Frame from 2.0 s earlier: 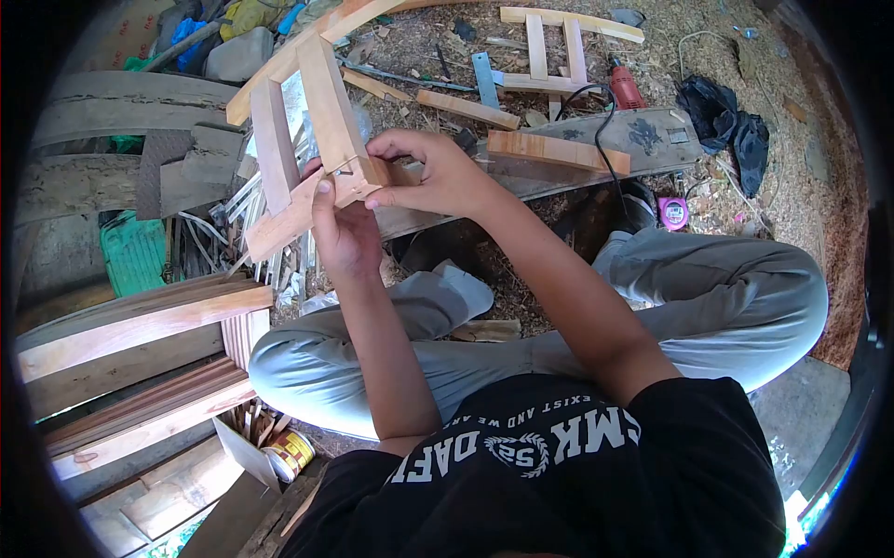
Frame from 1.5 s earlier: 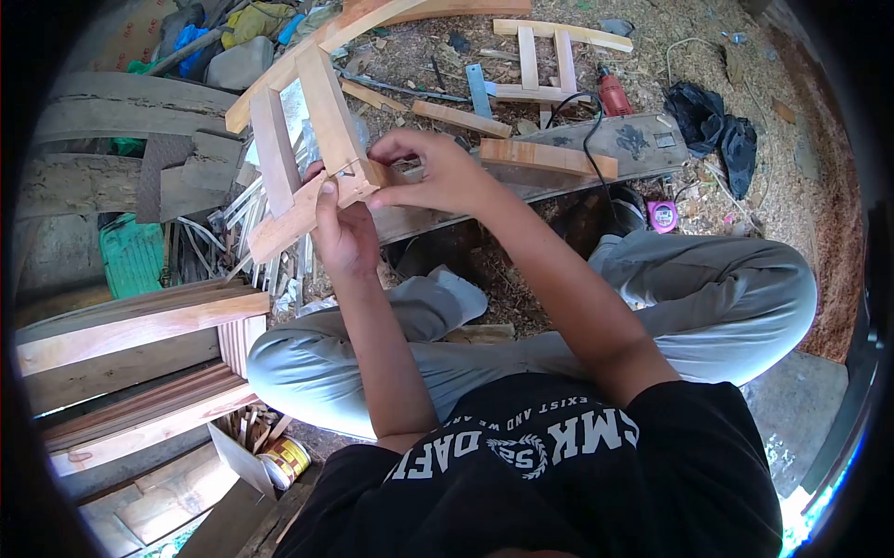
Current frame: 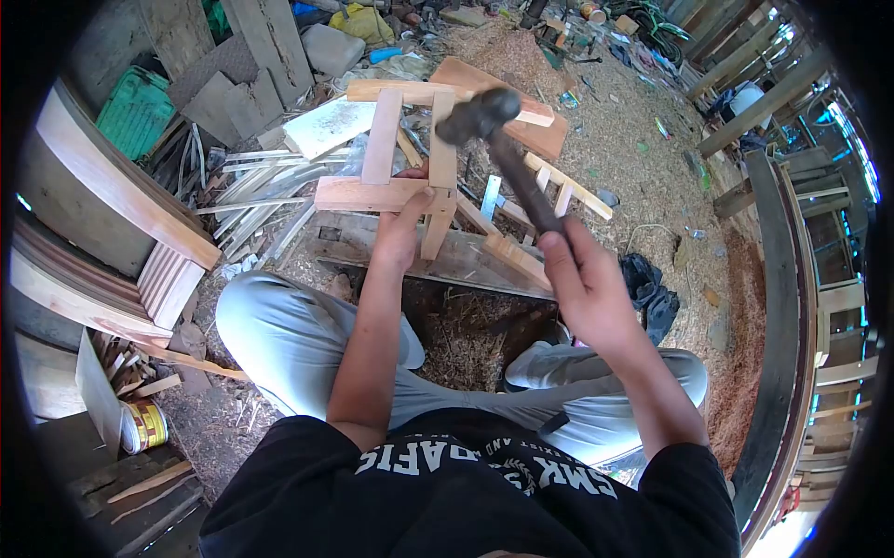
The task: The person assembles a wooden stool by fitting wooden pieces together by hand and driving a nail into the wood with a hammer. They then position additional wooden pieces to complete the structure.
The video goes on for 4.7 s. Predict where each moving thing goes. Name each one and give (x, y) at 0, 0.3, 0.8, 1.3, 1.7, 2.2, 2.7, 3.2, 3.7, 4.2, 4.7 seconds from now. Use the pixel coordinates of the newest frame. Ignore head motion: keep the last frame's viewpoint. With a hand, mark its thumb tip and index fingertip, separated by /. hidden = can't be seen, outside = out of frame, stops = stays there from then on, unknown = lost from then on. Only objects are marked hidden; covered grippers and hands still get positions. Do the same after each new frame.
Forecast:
ball-peen hammer: (520, 181) (504, 221) (491, 220) (510, 190) (510, 214) (514, 198) (517, 176) (532, 161) (573, 147) (545, 164) (505, 213)
right hand: (544, 239)/(553, 257) (525, 261)/(535, 273) (516, 263)/(528, 275) (535, 237)/(539, 257) (534, 251)/(540, 260) (534, 247)/(538, 263) (539, 226)/(544, 247) (543, 227)/(544, 246) (572, 206)/(565, 228) (543, 222)/(545, 237) (518, 252)/(533, 251)

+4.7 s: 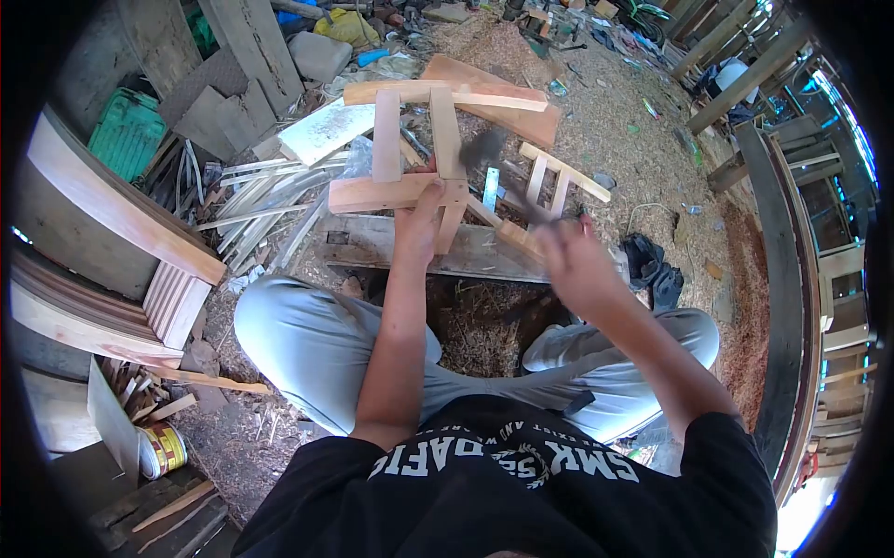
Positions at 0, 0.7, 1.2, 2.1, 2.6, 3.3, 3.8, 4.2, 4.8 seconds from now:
wooden stool frame: (416, 148) (416, 150) (418, 149) (421, 150) (426, 144) (395, 147) (391, 153) (468, 154) (456, 181)
ball-peen hammer: (520, 199) (548, 158) (553, 157) (506, 228) (508, 206) (511, 175) stops
left hand: (439, 181)/(435, 169) (439, 184)/(437, 171) (440, 182)/(436, 168) (423, 187)/(422, 174) (418, 186)/(420, 173) (377, 203)/(386, 180) (365, 216)/(396, 171) (407, 206)/(416, 226) (453, 177)/(469, 202)
right hand: (537, 235)/(549, 234) (564, 204)/(566, 229) (562, 207)/(563, 225) (519, 244)/(522, 256) (469, 222)/(479, 195) (420, 228)/(423, 194) (421, 229)/(418, 196) (484, 210)/(488, 183) (479, 245)/(483, 225)

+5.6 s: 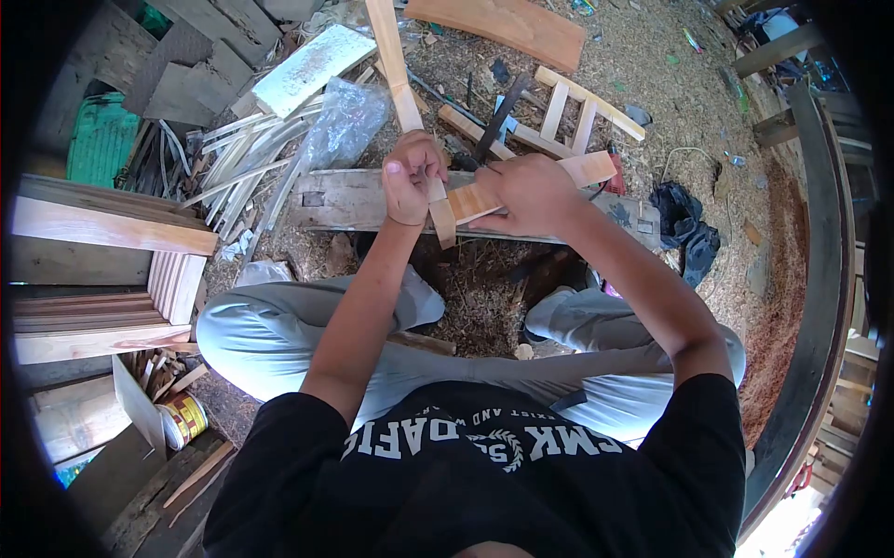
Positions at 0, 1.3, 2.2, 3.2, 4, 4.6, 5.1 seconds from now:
wooden stool frame: (419, 146) (386, 157) (387, 148) (417, 153) (432, 151) (403, 138) (390, 135)
short wooden beam: (559, 209) (559, 209) (589, 192) (599, 198) (559, 173) (521, 172) (490, 172)
left hand: (395, 160)/(426, 177) (390, 163)/(395, 162) (374, 152)/(388, 150) (403, 155)/(414, 150) (412, 165)/(421, 151) (382, 155)/(387, 145) (364, 150)/(375, 144)
right hand: (480, 225)/(497, 190) (647, 125)/(655, 115) (587, 206)/(589, 172) (596, 190)/(603, 162) (559, 184)/(566, 165) (549, 168)/(543, 166) (531, 174)/(526, 176)

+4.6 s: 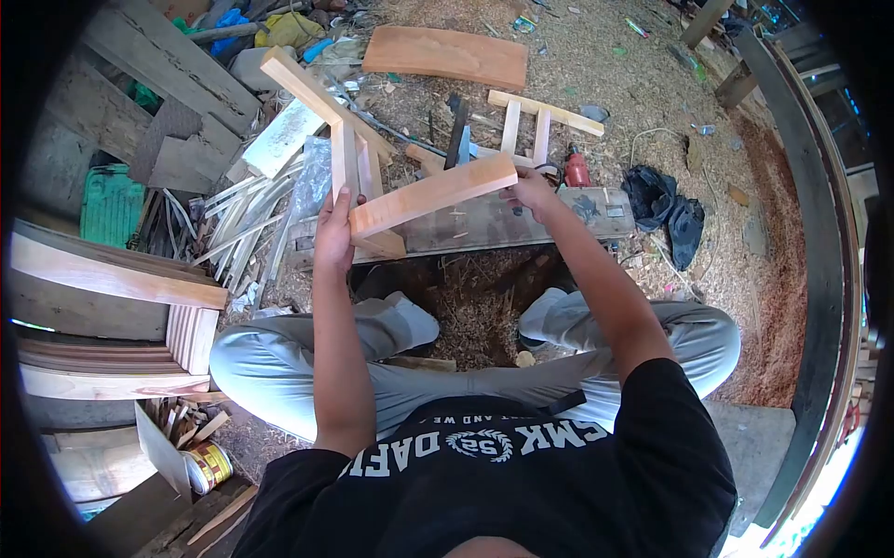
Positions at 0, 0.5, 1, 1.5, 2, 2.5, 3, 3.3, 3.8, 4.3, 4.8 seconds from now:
wooden stool frame: (355, 170) (345, 170) (344, 170) (343, 177) (435, 219) (462, 245) (460, 249) (459, 247) (459, 247) (452, 230) (458, 219)
short wooden beam: (477, 185) (450, 192) (456, 196) (484, 143) (572, 83) (525, 142) (450, 152) (445, 152) (441, 161) (446, 166) (435, 99)
left hand: (345, 189)/(351, 182) (331, 188)/(342, 183) (330, 191)/(345, 185) (344, 212)/(346, 197) (416, 244)/(431, 237) (438, 264)/(454, 266) (445, 276)/(444, 273) (422, 252)/(424, 247) (393, 296)/(404, 226) (436, 279)/(427, 241) (448, 249)/(420, 194)
right hand: (499, 175)/(496, 175) (486, 185)/(483, 189) (438, 200)/(451, 184) (524, 129)/(520, 138) (623, 77)/(621, 59) (541, 115)/(543, 87) (451, 131)/(456, 107) (446, 138)/(443, 110) (445, 154)/(431, 120) (452, 151)/(445, 117) (442, 32)/outside

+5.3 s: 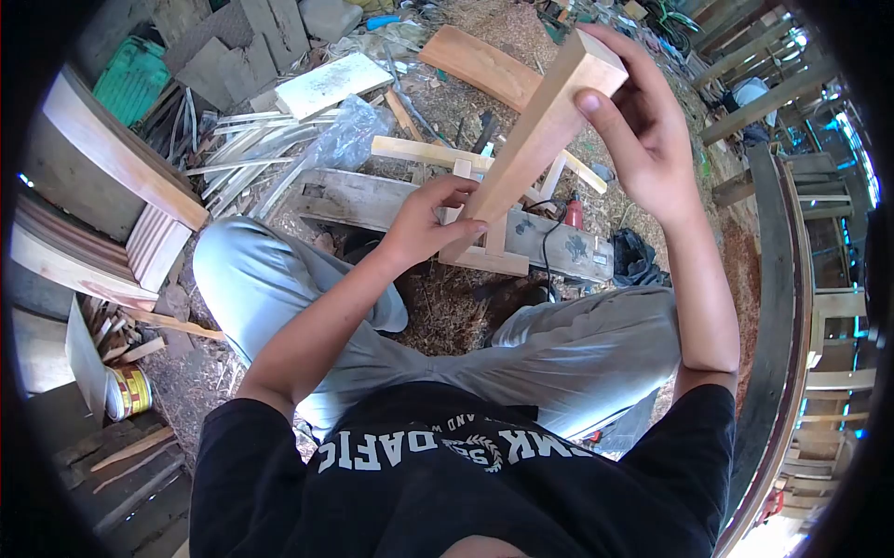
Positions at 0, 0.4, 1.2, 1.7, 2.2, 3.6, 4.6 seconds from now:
wooden stool frame: (472, 209) (461, 208) (476, 212) (488, 206) (494, 192) (470, 214) (471, 213)
short wooden beam: (538, 137) (534, 140) (533, 141) (544, 122) (523, 96) (482, 105) (486, 120)
left hand: (481, 227)/(478, 184) (481, 227)/(477, 190) (483, 227)/(483, 195) (483, 227)/(481, 192) (410, 143)/(422, 117) (459, 162)/(459, 149) (461, 161)/(461, 149)
right hand: (580, 98)/(584, 32) (572, 109)/(582, 38) (563, 123)/(579, 54) (576, 101)/(580, 66) (527, 88)/(534, 71) (487, 111)/(494, 99) (489, 113)/(496, 97)

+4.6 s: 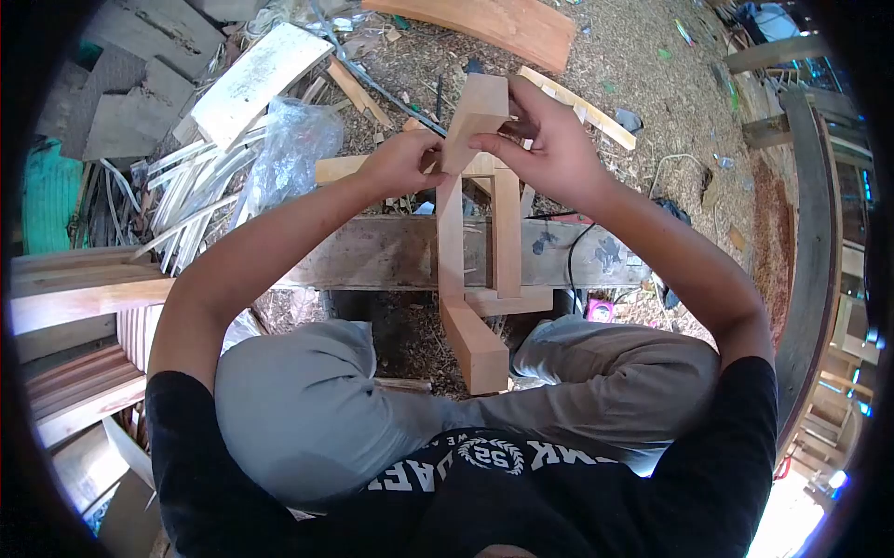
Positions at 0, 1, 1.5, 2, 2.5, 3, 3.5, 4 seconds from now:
short wooden beam: (474, 123) (465, 119) (456, 116) (463, 117) (473, 120) stops
left hand: (445, 180)/(442, 157) (439, 179)/(438, 154) (444, 180)/(444, 152) (443, 180)/(441, 154) (433, 183)/(432, 152) (422, 184)/(421, 151) stops
right hand: (478, 141)/(488, 98) (471, 140)/(480, 97) (471, 141)/(484, 88) (474, 147)/(481, 97) (468, 151)/(469, 112) (463, 162)/(466, 130) (450, 172)/(452, 147) (446, 174)/(446, 155)

